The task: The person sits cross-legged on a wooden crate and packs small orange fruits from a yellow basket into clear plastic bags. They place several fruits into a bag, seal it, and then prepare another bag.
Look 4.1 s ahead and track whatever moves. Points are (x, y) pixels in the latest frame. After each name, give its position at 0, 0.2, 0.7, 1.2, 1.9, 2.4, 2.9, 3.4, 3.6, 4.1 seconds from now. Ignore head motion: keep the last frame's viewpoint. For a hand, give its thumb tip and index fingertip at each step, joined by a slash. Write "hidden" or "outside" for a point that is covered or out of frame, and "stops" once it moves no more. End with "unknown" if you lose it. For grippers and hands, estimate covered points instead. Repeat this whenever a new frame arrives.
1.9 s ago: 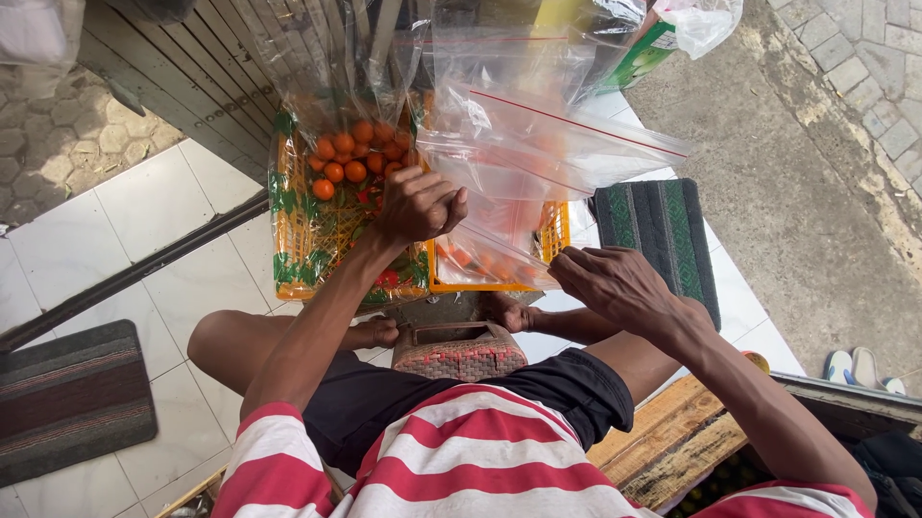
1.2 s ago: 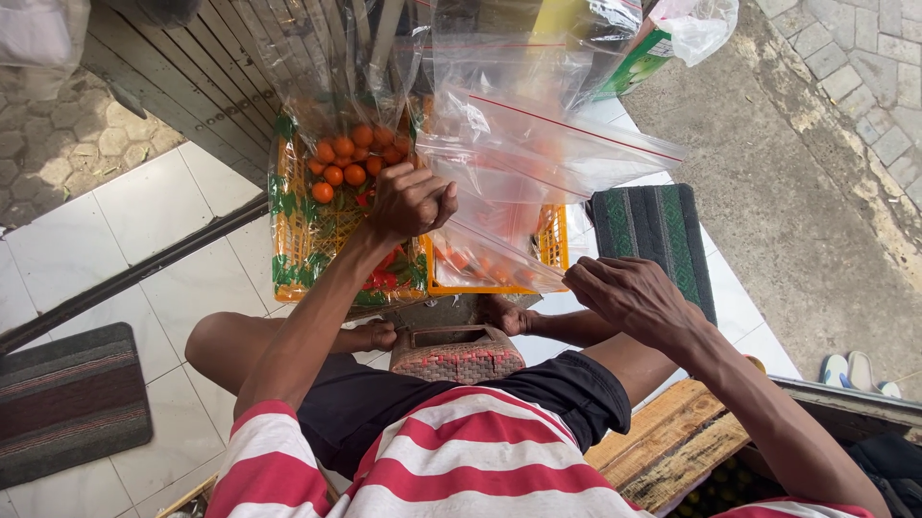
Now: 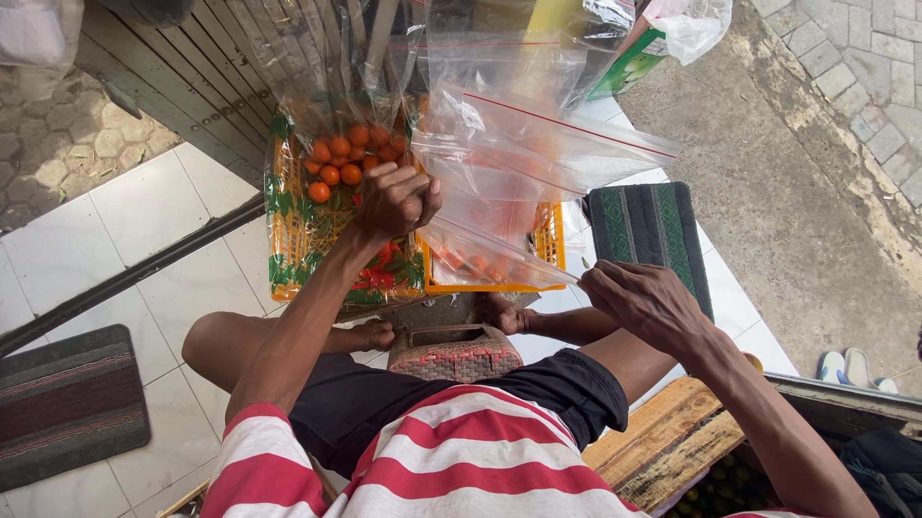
clear zip bag with a few oranges: (487, 255) (487, 254) (490, 257) (496, 253) (529, 240) (402, 167) (330, 183) (340, 202) (362, 224) (356, 315)
left hand: (434, 185)/(420, 203) (434, 186)/(420, 204) (442, 188)/(424, 209) (459, 187)/(437, 204) (502, 211)/(509, 205) (331, 123)/(284, 139) (290, 140)/(260, 147) (296, 184)/(264, 191) (305, 231)/(293, 227) (323, 396)/(304, 385)
right hand: (589, 287)/(599, 294) (591, 291)/(599, 297) (592, 290)/(598, 296) (602, 281)/(598, 280) (659, 237)/(659, 248) (715, 230)/(718, 217) (698, 244)/(697, 235) (695, 247)/(689, 247) (684, 246)/(676, 244) (588, 272)/(577, 257)

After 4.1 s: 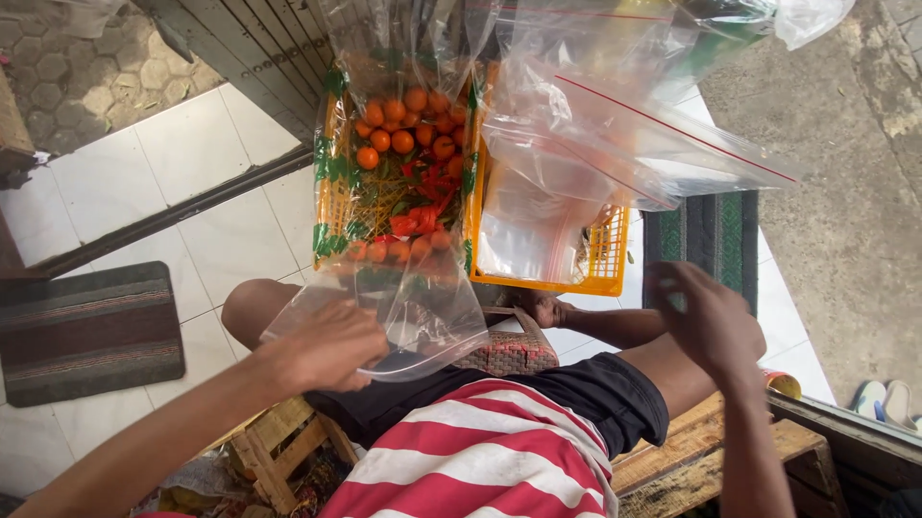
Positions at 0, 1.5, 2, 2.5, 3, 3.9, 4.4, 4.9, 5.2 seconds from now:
clear zip bag with a few oranges: (401, 302) (419, 352) stops
left hand: (360, 381)/(344, 371) (537, 341)/(535, 320) (542, 248)/(549, 236) (535, 183)/(538, 183) (518, 193)/(527, 190) (531, 199)/(522, 193) (512, 214)/(501, 189) (501, 200)/(483, 218) (480, 213)/(474, 215)
right hand: (659, 292)/(649, 273) (578, 187)/(611, 185) (588, 197)/(604, 193) (581, 197)/(594, 186) (582, 208)/(596, 192) (521, 242)/(537, 212) (552, 212)/(547, 199) (545, 195)/(551, 165) (539, 187)/(549, 176)

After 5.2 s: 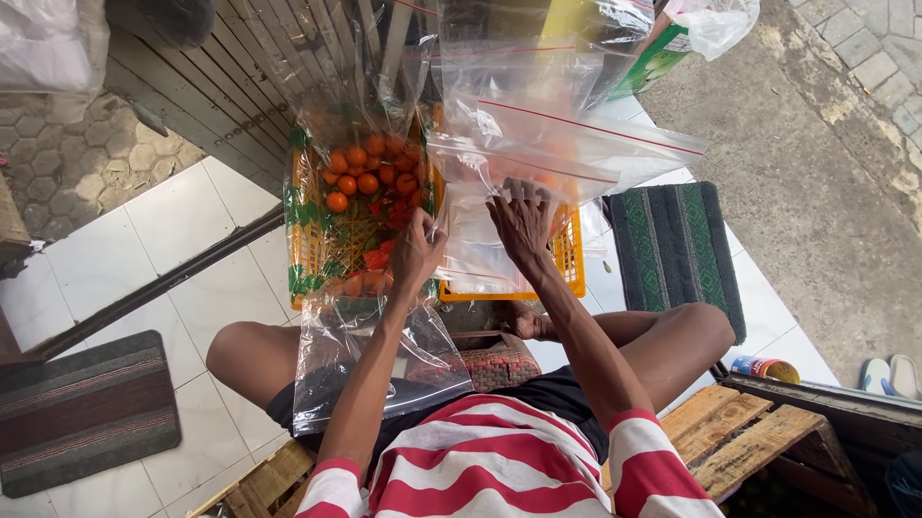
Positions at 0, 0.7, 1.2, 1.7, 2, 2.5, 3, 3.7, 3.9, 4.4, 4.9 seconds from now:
empty clear zip bag with red seal: (483, 245) (477, 243) (472, 245) (470, 247) (469, 248) (461, 246) (420, 240) (320, 274) (346, 290) (406, 305) (484, 257)
stack of empty clear zip bags: (491, 262) (491, 262) (491, 262) (491, 262) (491, 262) (502, 256) (519, 252) (510, 250) (499, 246) (491, 244) (494, 238)
left hand: (438, 233)/(433, 235) (445, 219)/(451, 200) (459, 236)/(461, 222) (453, 249)/(457, 241) (435, 229)/(449, 217) (421, 205)/(436, 197) (370, 199)/(389, 189) (258, 223)/(277, 224) (277, 238)/(300, 232) (383, 253)/(414, 247) (469, 263)/(480, 230)
right hand: (491, 203)/(497, 191) (499, 229)/(501, 231) (500, 234)/(490, 211) (507, 237)/(498, 234) (513, 254)/(509, 253) (544, 243)/(528, 237) (596, 228)/(585, 225) (549, 213)/(547, 209) (523, 210)/(523, 204) (506, 221)/(499, 193) (503, 277)/(527, 243)

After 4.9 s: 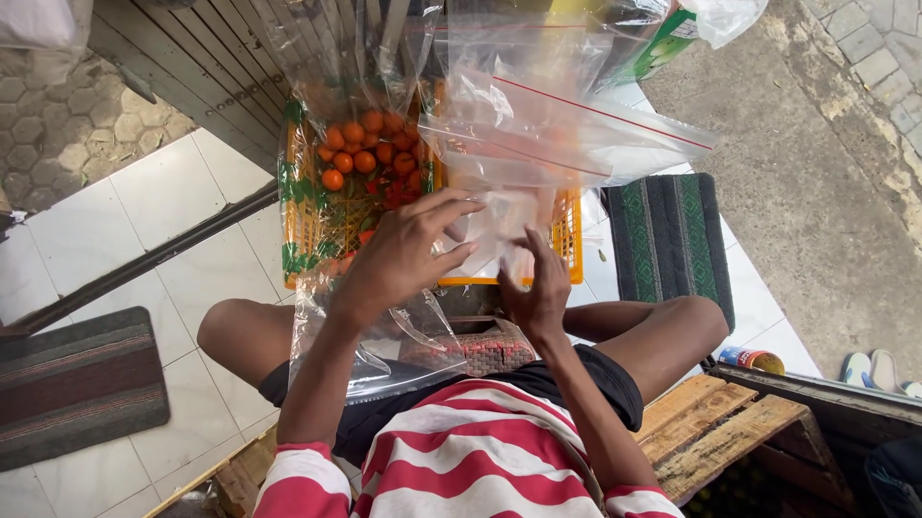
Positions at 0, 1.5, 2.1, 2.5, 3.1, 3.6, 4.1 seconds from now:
left hand: (472, 243)/(484, 210) (463, 280)/(469, 238) (512, 269)/(501, 245) (497, 260)/(496, 247) (499, 262)/(499, 261) (492, 269)/(495, 280) (494, 274)/(484, 284)
right hand: (502, 260)/(529, 226) (502, 269)/(500, 266) (517, 270)/(512, 264) (502, 275)/(494, 274) (497, 274)/(503, 277) (498, 272)/(504, 275) (494, 271)/(507, 283)

